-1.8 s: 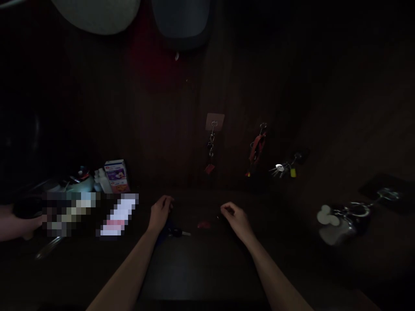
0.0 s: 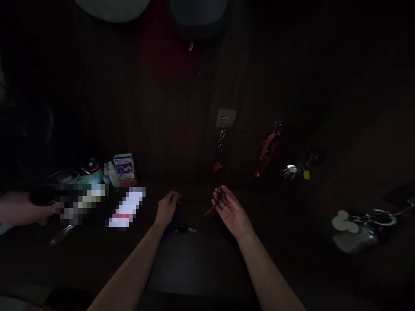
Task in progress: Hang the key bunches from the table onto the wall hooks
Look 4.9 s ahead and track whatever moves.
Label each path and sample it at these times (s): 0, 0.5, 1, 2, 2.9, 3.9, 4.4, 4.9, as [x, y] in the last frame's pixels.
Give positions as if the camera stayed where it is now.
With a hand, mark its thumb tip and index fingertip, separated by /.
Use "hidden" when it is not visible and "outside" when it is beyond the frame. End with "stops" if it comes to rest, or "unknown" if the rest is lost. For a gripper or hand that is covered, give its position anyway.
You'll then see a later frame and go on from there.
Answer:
dark key bunch with round ring and red tag: [217, 202] [233, 174] [228, 149] [220, 149] stops
key bunch with blue fob: [180, 229] [180, 229] [180, 229] [180, 229] [180, 229] [194, 214] stops
left hand: [178, 193]/[181, 199] [179, 194]/[181, 198] [178, 193]/[181, 198] [177, 193]/[181, 198] [167, 189]/[171, 192] [191, 213]/[192, 213] [184, 212]/[192, 211] [186, 214]/[192, 210]
right hand: [227, 193]/[223, 188] [231, 164]/[236, 157] [225, 136]/[230, 132] [214, 162]/[223, 152] [215, 216]/[208, 214] [206, 219]/[200, 211] [208, 218]/[203, 213] [211, 217]/[205, 218]

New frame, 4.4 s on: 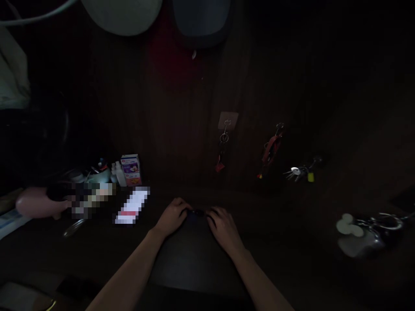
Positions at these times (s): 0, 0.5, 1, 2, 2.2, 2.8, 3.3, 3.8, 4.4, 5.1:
key bunch with blue fob: [196, 214] [195, 214] [179, 206] [190, 209] [190, 209] [221, 178] [224, 145] [222, 148] stops
left hand: [186, 211]/[194, 211] [188, 213]/[194, 210] [181, 197]/[182, 200] [190, 205]/[192, 198] [190, 206]/[193, 199] [190, 202]/[192, 199] [190, 201]/[191, 199] [189, 200]/[191, 198] [189, 200]/[190, 199] [194, 209]/[195, 210]
right hand: [210, 218]/[204, 213] [212, 217]/[207, 218] [214, 217]/[207, 216] [195, 200]/[193, 201] [193, 199]/[192, 202] [223, 169]/[223, 170] [227, 134]/[228, 130] [223, 139]/[228, 128] [219, 180]/[224, 169] [220, 225]/[214, 225]

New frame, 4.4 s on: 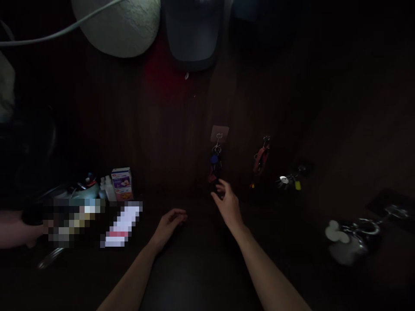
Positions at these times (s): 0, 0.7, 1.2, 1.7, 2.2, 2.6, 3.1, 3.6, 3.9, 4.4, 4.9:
left hand: [185, 215]/[185, 213] [189, 225]/[191, 225] [191, 248]/[196, 242] [186, 262]/[193, 263] [188, 264]/[192, 267] [188, 261]/[189, 267] [157, 269]/[159, 276] [143, 239]/[144, 203] [146, 238]/[152, 204] [165, 265]/[173, 260] [152, 252]/[161, 249]
right hand: [214, 192]/[218, 180] [216, 241]/[211, 241] [217, 244]/[211, 245] [215, 252]/[210, 254] [215, 273]/[211, 275] [213, 274]/[211, 274] [294, 273]/[277, 288] [279, 236]/[272, 205] [276, 240]/[268, 210] [205, 252]/[200, 246] [204, 252]/[200, 245]

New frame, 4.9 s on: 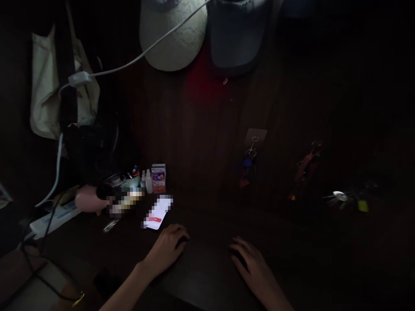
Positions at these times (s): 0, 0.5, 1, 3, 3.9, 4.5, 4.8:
key bunch with blue fob: [248, 162] [248, 161] [251, 158] hidden hidden hidden [255, 218]
key bunch with red-orange strap: [306, 171] [306, 171] [306, 171] [306, 171] [304, 163] [316, 145] [302, 174]
left hand: [184, 241]/[191, 240] [262, 166]/[242, 155] [256, 160]/[251, 158] unknown
right hand: [233, 256]/[228, 248] [236, 259]/[229, 250] [280, 192]/[271, 185] [327, 181]/[325, 173] [341, 157]/[325, 147] [332, 156]/[317, 151] [340, 170]/[327, 159]

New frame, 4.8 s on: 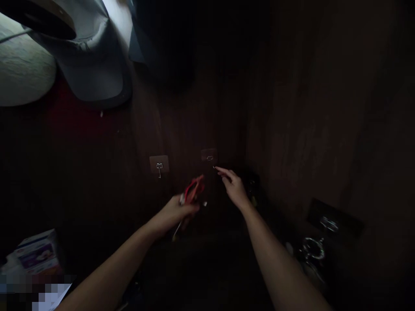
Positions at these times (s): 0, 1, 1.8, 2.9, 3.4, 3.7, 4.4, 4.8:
key bunch with red-orange strap: [191, 197] hidden hidden hidden outside stops
silver keys with yellow tag: [252, 199] [252, 199] [245, 195] [218, 209] [159, 285] [160, 289] [164, 300] [164, 300]
key bunch with Mickey-shaped charm: [310, 261] [310, 261] [310, 261] [310, 261] [310, 261] [310, 261] [302, 265] [299, 273]
left hand: [198, 208]/[193, 209] [231, 210]/[226, 196] [254, 205]/[250, 199] [225, 222]/[223, 211] [148, 272]/[157, 265] [165, 272]/[175, 263] [333, 298]/[305, 254] [331, 288]/[316, 267]
right hand: [226, 179]/[216, 172] [251, 211]/[252, 206] [252, 206]/[252, 196] [248, 205]/[249, 194] [242, 251]/[239, 233] [315, 287]/[314, 264] [305, 290]/[295, 272] [341, 290]/[324, 272]

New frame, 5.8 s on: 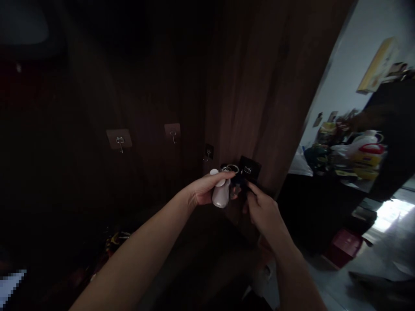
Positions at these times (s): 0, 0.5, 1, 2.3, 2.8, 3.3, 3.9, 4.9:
key bunch with red-orange strap: [112, 246] [112, 246] [98, 263] [111, 260] [111, 260] [111, 260] [111, 260] [124, 239]
key bunch with Mickey-shaped charm: [224, 186] [155, 234] [135, 251] [135, 255] stops
left hand: [234, 174]/[235, 179] [168, 227]/[165, 219] [88, 269]/[93, 248] outside/[30, 306] outside [25, 275]/[59, 278] [93, 278]/[92, 276] [95, 249]/[106, 234]
right hand: [249, 192]/[242, 181] [219, 209]/[220, 191] [137, 256]/[137, 236] [157, 207]/[148, 243] [157, 209]/[150, 242] [161, 218]/[159, 232] [150, 226]/[150, 225] [118, 237]/[114, 231]

